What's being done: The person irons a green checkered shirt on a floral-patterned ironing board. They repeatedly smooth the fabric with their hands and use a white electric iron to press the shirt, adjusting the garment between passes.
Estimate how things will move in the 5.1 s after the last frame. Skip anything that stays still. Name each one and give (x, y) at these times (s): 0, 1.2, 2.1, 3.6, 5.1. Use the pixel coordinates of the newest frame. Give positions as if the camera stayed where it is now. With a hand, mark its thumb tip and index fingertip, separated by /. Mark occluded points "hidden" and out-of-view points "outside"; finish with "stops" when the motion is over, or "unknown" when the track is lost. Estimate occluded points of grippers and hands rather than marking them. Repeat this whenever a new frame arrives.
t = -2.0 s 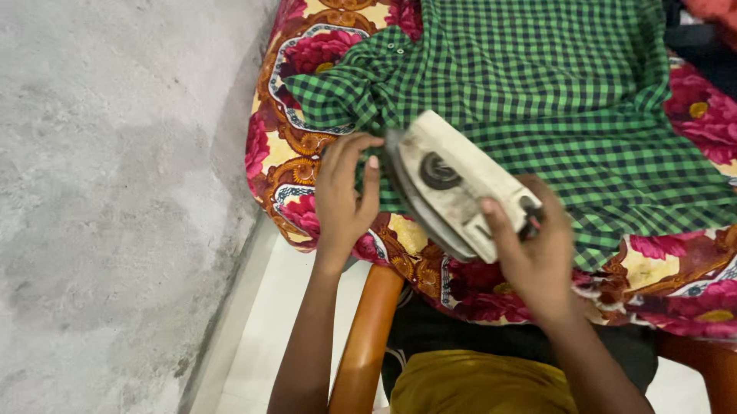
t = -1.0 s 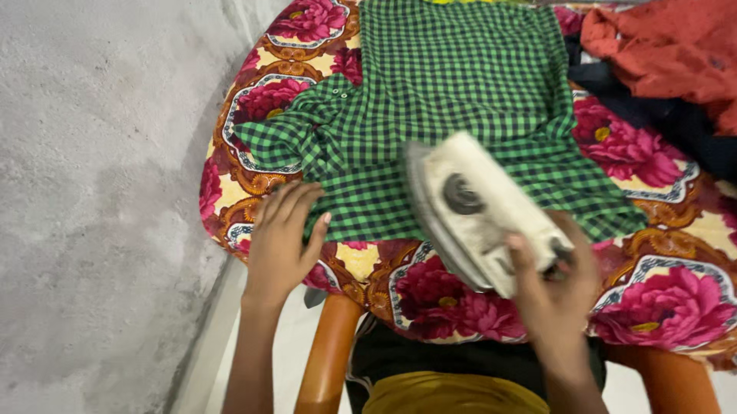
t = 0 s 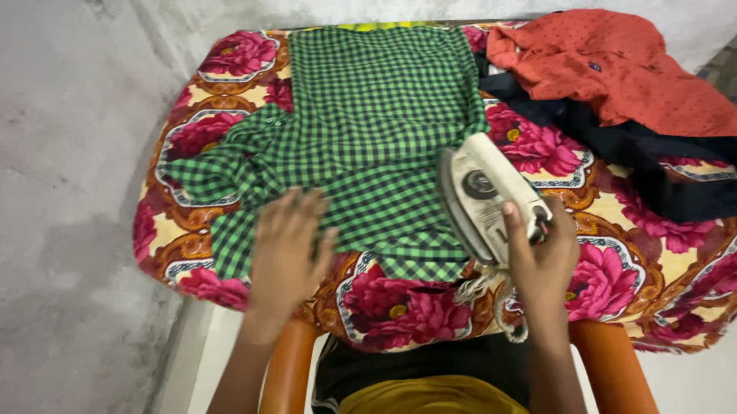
white electric iron: (489, 199) (513, 180) (582, 154) stops
left hand: (332, 227)/(324, 200) (417, 227)/(417, 189) (421, 229)/(421, 193) (414, 228)/(413, 193) (260, 198)/(249, 189)
right hand: (510, 205)/(529, 205) (537, 189)/(553, 184) (546, 249)/(551, 254) (493, 252)/(498, 242) (495, 144)/(487, 127)

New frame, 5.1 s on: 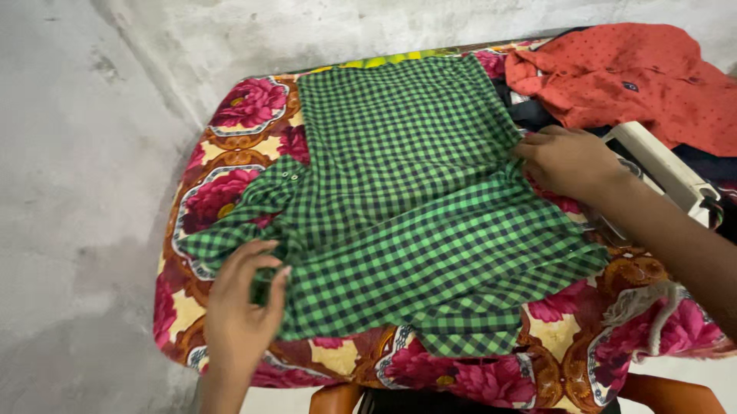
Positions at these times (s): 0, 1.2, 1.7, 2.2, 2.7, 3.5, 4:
white electric iron: (659, 176) (659, 176) (659, 176) (659, 176) (659, 176) (659, 176) (637, 181)
green checkered shirt: (397, 209) (409, 213) (402, 193) (408, 180) (398, 194) (410, 202) (410, 202)
left hand: (284, 269)/(271, 260) (334, 70)/(308, 47) (313, 90)/(310, 92) (325, 94)/(326, 90) (386, 90)/(372, 64) (527, 264)/(527, 221) (541, 262)/(526, 218)
right hand: (529, 176)/(518, 157) (472, 138)/(476, 129) (477, 141)/(478, 137) (483, 150)/(485, 144) (478, 141)/(480, 138) (562, 161)/(565, 146) (652, 203)/(659, 190)

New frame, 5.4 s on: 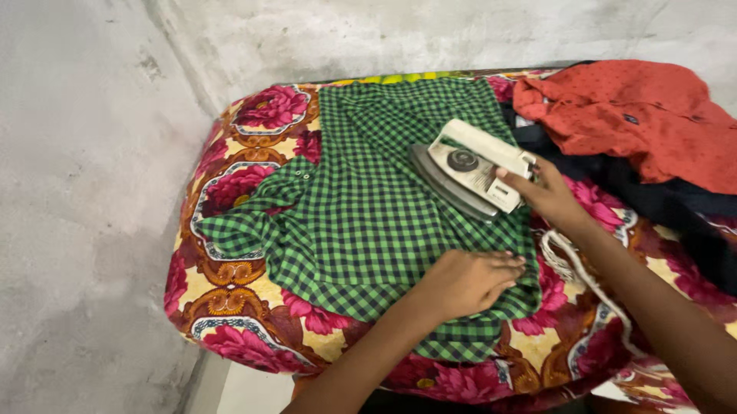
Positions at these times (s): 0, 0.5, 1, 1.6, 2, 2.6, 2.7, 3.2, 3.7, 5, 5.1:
white electric iron: (472, 169) (468, 148) (437, 146) (428, 127) (415, 118) (396, 123) (393, 116) (453, 153) (473, 133) (513, 193) (507, 203)
left hand: (510, 283)/(519, 274) (513, 280)/(516, 273) (454, 244)/(461, 216) (435, 220)/(441, 192) (432, 229)/(437, 198) (430, 226)/(434, 194) (431, 225)/(434, 195) (427, 209)/(431, 197) (424, 211)/(434, 192) (449, 243)/(455, 211) (468, 270)/(474, 235)
right hand: (500, 177)/(495, 168) (488, 149)/(486, 143) (454, 147)/(452, 141) (443, 128)/(444, 122) (425, 122)/(428, 114) (405, 123)/(406, 117) (400, 116)/(405, 111) (463, 149)/(464, 144) (488, 130)/(486, 124) (545, 196)/(543, 191) (542, 207)/(541, 202)

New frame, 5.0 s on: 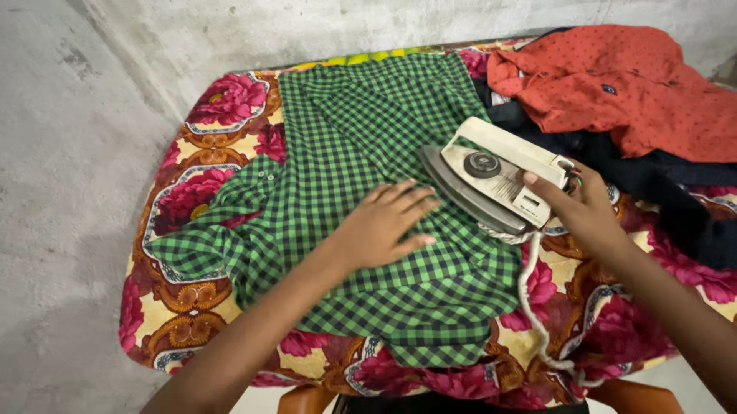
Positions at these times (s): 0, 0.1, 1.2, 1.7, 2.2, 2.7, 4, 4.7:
white electric iron: (495, 177) (489, 188) (521, 171) (507, 171) (511, 181) (507, 188) (451, 186) (428, 172)
left hand: (429, 239)/(433, 203) (450, 268)/(455, 228) (468, 294)/(475, 256) (436, 195)/(425, 165) (429, 193)/(422, 165) (433, 192)/(421, 158) (400, 179)/(391, 158) (392, 182)/(377, 151)
right hand: (528, 182)/(526, 176) (525, 194)/(524, 187) (540, 184)/(546, 170) (507, 162)/(501, 135) (509, 168)/(515, 129) (497, 165)/(498, 115) (447, 166)/(433, 119) (426, 152)/(411, 109)

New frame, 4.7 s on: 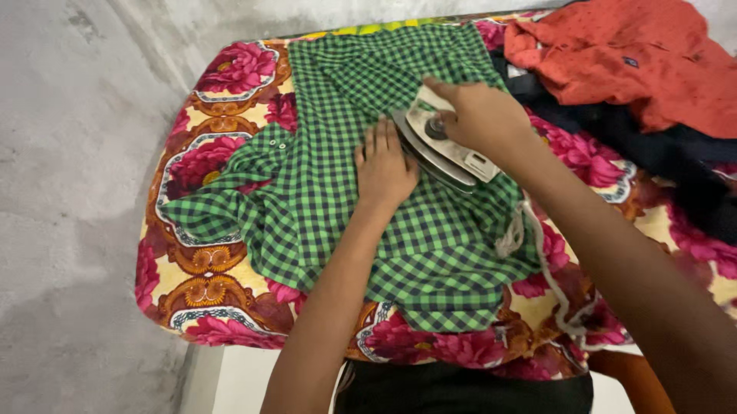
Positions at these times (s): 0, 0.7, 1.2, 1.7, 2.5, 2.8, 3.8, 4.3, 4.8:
white electric iron: (444, 140) (464, 108) (428, 112) (456, 99) (472, 88) (562, 67) (407, 55) (417, 78) (418, 97)
left hand: (406, 153)/(390, 122) (417, 135)/(400, 106) (360, 106)/(355, 87) (368, 103)/(357, 90) (367, 103)/(357, 91) (369, 106)/(357, 92) (363, 117)/(354, 97) stops
right hand: (443, 120)/(430, 75) (475, 113)/(474, 74) (444, 111)/(444, 82) (470, 96)/(478, 66) (488, 82)/(495, 58) (590, 47)/(596, 18) (416, 54)/(416, 38) (434, 75)/(433, 63) (433, 90)/(434, 69)

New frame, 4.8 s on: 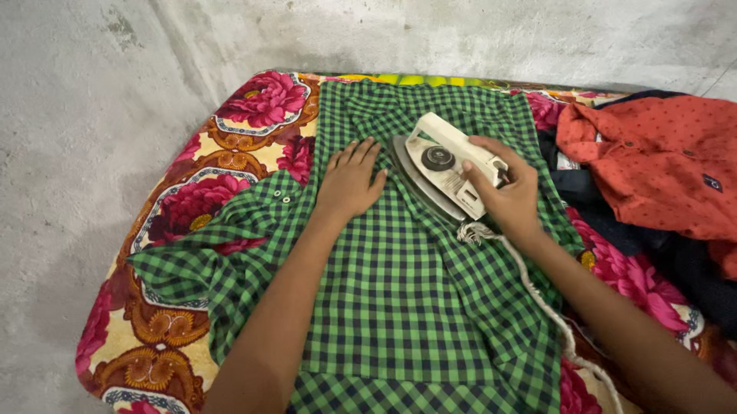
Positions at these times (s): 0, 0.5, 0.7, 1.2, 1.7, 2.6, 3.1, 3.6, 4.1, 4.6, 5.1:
white electric iron: (449, 168) (487, 143) (465, 147) (491, 140) (452, 161) (525, 217) (546, 226) (572, 229) (588, 218) (559, 235) (566, 245)
left hand: (382, 171)/(376, 143) (385, 162)/(379, 138) (387, 162)/(383, 133) (390, 167)/(385, 142) (397, 175)/(392, 143) (402, 166)/(394, 141) (474, 246)/(460, 201) (474, 258)/(456, 202) (477, 272)/(458, 205) (477, 279)/(449, 204) (475, 271)/(450, 191)
right hand: (468, 164)/(475, 140) (504, 134)/(515, 118) (486, 147)/(495, 129) (508, 140)/(519, 124) (475, 157)/(482, 141) (551, 236)/(568, 193) (567, 246)/(597, 202) (598, 247)/(626, 209) (607, 226)/(640, 197) (606, 245)/(628, 210) (620, 246)/(634, 212)

